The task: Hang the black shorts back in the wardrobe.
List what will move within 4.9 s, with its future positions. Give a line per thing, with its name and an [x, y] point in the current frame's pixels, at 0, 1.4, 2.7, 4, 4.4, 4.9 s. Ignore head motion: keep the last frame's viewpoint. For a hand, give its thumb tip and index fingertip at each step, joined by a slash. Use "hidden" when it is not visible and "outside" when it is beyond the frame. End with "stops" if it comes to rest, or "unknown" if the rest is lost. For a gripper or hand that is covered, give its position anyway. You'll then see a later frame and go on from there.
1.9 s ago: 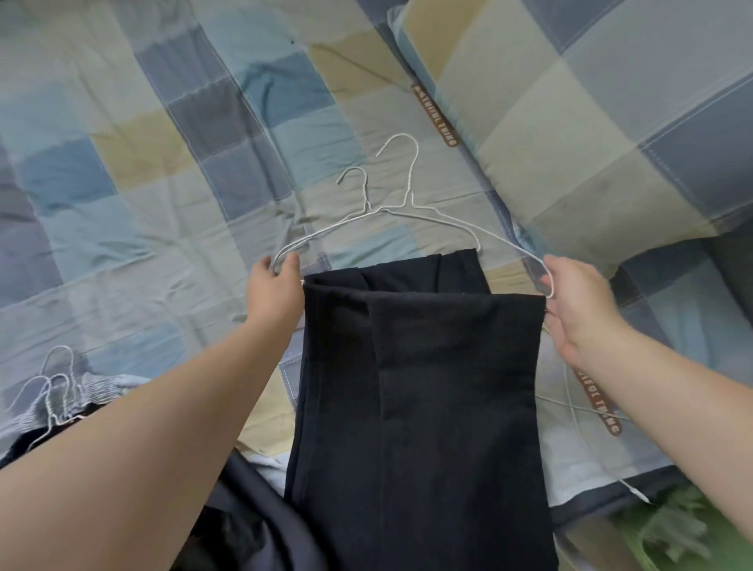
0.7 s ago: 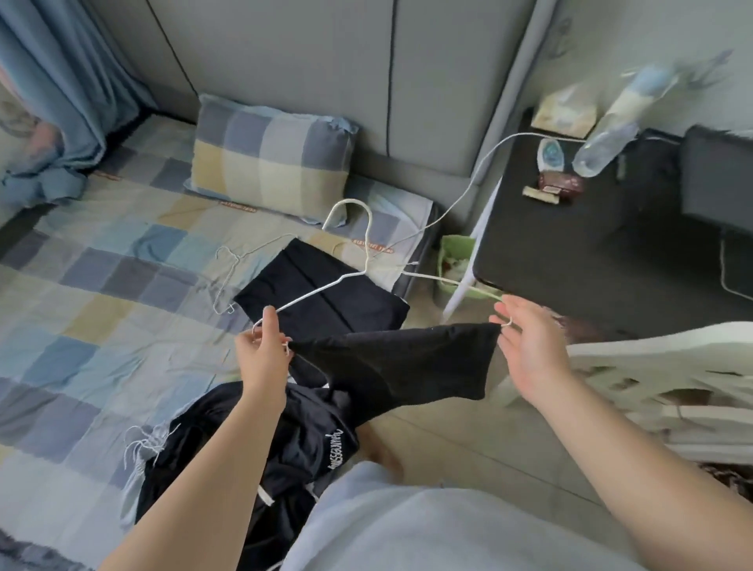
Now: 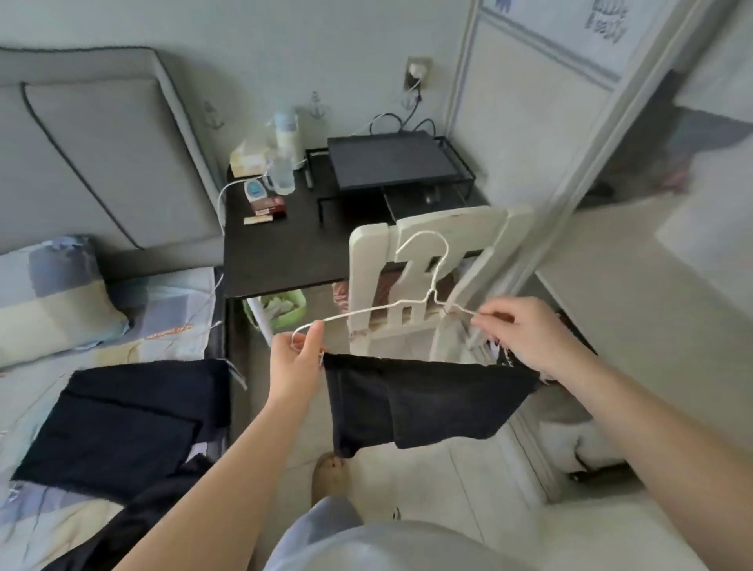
black shorts folded over white hanger: [418, 400] [627, 326] outside outside outside outside
left hand: [316, 320]/[314, 343] outside outside outside outside outside
right hand: [472, 317]/[472, 328] outside unknown

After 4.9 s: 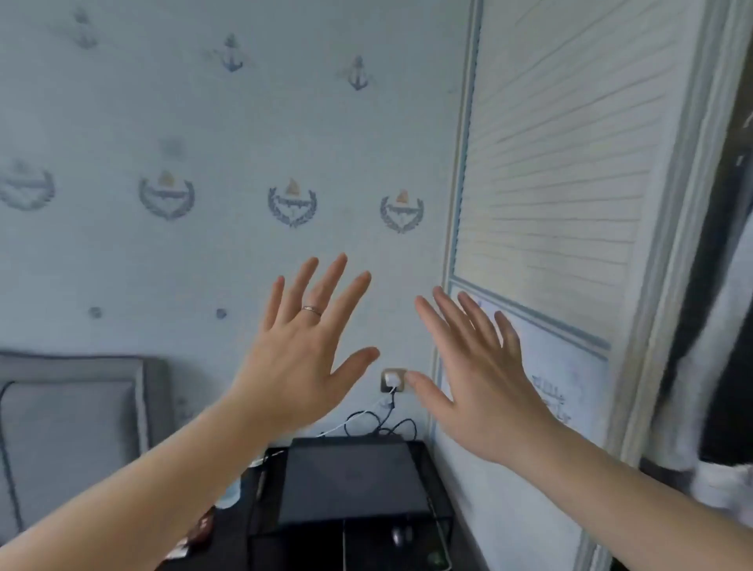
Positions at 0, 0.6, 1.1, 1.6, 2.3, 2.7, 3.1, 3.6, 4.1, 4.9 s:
left hand: [377, 344]/[365, 270] outside outside outside outside outside outside outside outside outside
right hand: [410, 367]/[421, 296] outside outside outside outside outside outside outside outside outside

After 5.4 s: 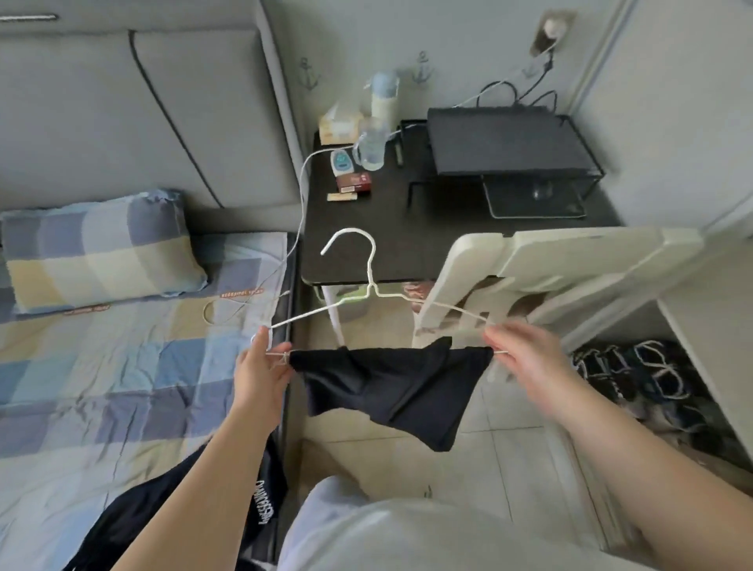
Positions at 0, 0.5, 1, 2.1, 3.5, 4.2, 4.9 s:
black shorts folded over white hanger: [394, 386] [602, 463] outside outside hidden hidden hidden
left hand: [266, 325]/[274, 338] [552, 319]/[536, 332] outside unknown
right hand: [485, 327]/[483, 329] outside outside unknown

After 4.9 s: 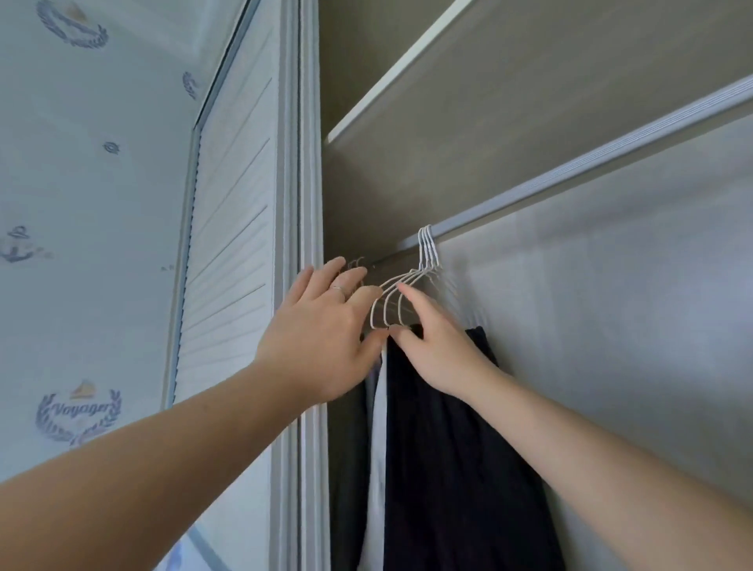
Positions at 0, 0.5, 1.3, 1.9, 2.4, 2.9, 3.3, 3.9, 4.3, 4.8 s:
black shorts folded over white hanger: [461, 465] outside stops
left hand: [387, 327]/[378, 288] outside unknown
right hand: [391, 320]/[397, 276] outside unknown

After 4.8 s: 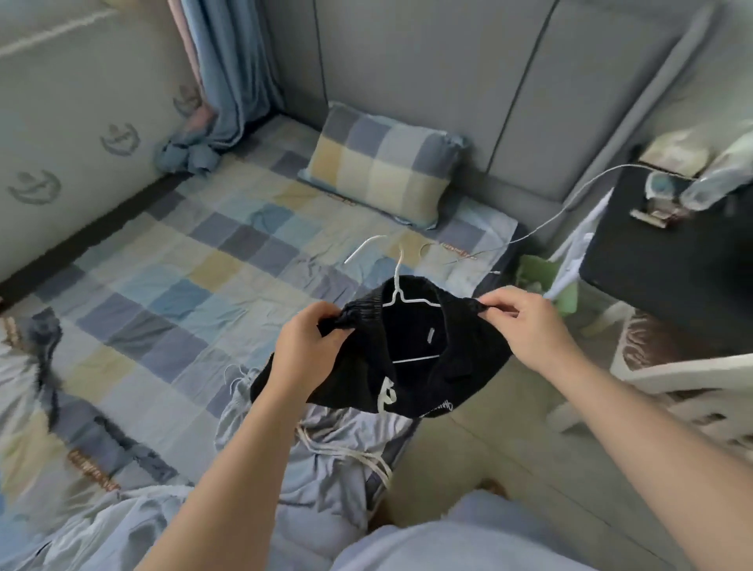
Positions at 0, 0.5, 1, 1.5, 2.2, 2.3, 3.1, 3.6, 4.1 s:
black shorts with white drawstring on hanger: [394, 351] outside outside hidden hidden hidden hidden hidden hidden
left hand: [349, 324]/[346, 320] outside unknown
right hand: [479, 313]/[472, 307] outside unknown

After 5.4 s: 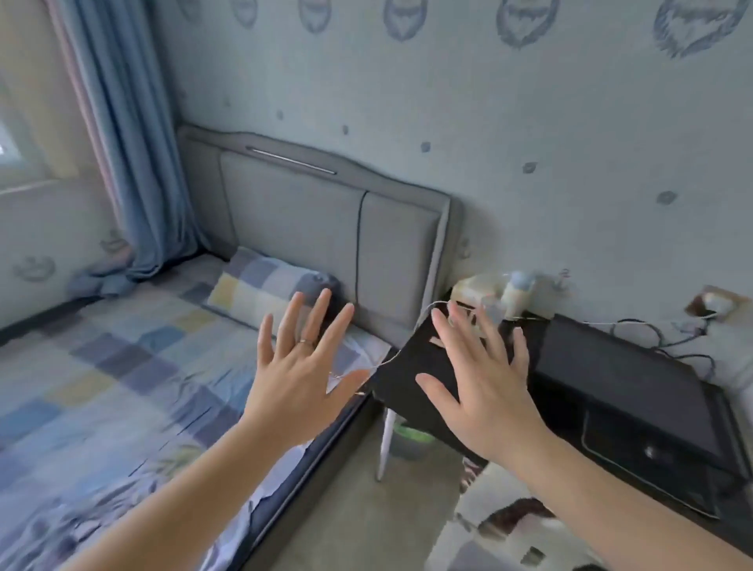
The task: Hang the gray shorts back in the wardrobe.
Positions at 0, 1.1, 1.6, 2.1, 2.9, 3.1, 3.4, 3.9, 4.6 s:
gray drawstring shorts on hanger: hidden [118, 570] [118, 570] outside [101, 552] [98, 536] [86, 497] [164, 417] [498, 515]
left hand: [365, 368]/[348, 305] [37, 510]/outside [26, 552]/[1, 558] [23, 563]/[5, 569] outside outside outside [68, 390]/[62, 381] [462, 360]/[448, 373]
right hand: [424, 371]/[436, 311] [102, 451]/[94, 423] [98, 499]/[98, 478] [100, 512]/[91, 499] [95, 467]/[101, 472] [100, 451]/[104, 458] [104, 421]/[107, 427] [184, 376]/[183, 376] [684, 535]/outside

